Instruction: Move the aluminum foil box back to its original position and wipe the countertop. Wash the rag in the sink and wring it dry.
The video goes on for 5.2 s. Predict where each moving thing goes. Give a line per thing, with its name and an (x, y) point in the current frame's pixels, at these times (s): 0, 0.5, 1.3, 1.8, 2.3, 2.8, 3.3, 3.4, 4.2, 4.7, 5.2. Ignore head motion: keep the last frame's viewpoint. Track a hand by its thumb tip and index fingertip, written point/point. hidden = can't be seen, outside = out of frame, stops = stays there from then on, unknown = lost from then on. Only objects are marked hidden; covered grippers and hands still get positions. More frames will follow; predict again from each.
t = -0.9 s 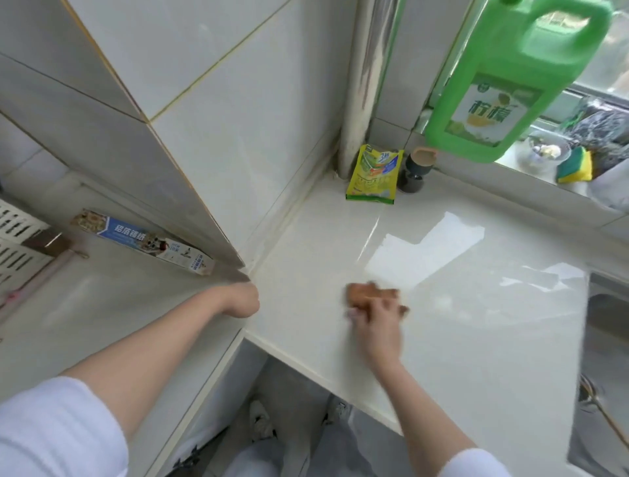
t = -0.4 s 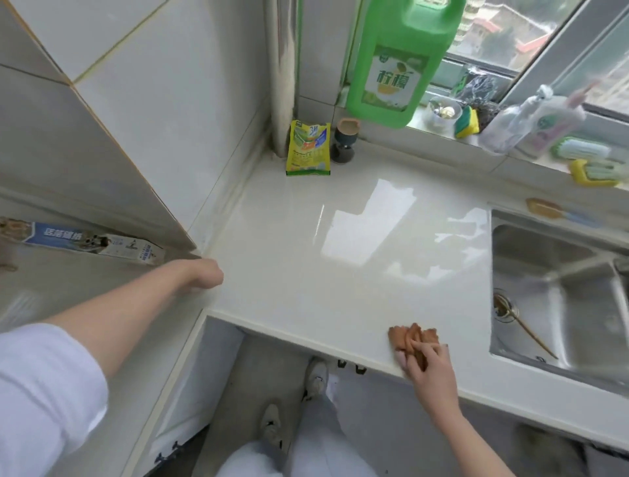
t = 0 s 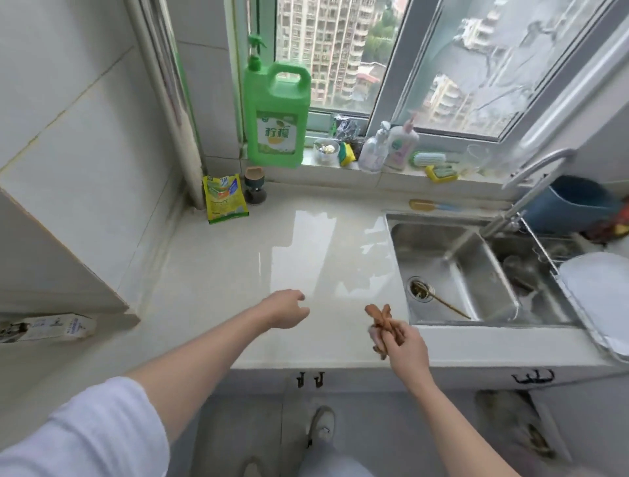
stained pink rag: (381, 326) (489, 289) (485, 224) (489, 216) (495, 218) (460, 228) (467, 229) (464, 229) hidden hidden (463, 235)
metal faucet handle: (514, 223) (514, 223) (514, 223) (521, 221) (521, 220) (530, 214) stops
left hand: (307, 307)/(302, 295) (484, 281)/(480, 293) (486, 206)/(492, 210) (484, 207)/(488, 208) (494, 206)/(495, 210) (450, 211)/(458, 223) (479, 219)/(470, 225) (469, 230)/(463, 231) (462, 220)/(459, 222) (464, 233)/(457, 233) (467, 236)/(460, 222)
right hand: (387, 335)/(376, 331) (489, 290)/(488, 289) (542, 230)/(536, 238) (523, 212)/(515, 224) (525, 215)/(514, 227) (461, 225)/(462, 227) (463, 217)/(456, 224) (460, 217)/(451, 229) (463, 220)/(456, 225) (457, 228)/(451, 234) (497, 235)/(492, 241)

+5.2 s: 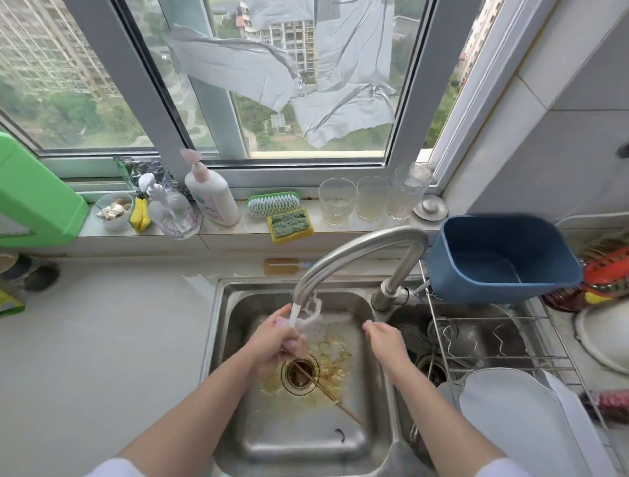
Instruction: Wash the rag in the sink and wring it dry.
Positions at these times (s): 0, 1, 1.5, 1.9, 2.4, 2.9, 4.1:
stained pink rag: (293, 338) (299, 334) (302, 348) (304, 359) (308, 373) (347, 349) (362, 278)
left hand: (296, 342)/(298, 312) (294, 314)/(302, 319) (303, 334)/(300, 342) (295, 352)/(294, 353) (303, 349)/(303, 354) (313, 354)/(305, 341) (363, 261)/(360, 245)
right hand: (368, 322)/(361, 331) (400, 296)/(414, 290) (307, 332)/(287, 350) (307, 340)/(294, 366) (318, 344)/(303, 370) (378, 323)/(360, 319) (374, 230)/(381, 255)

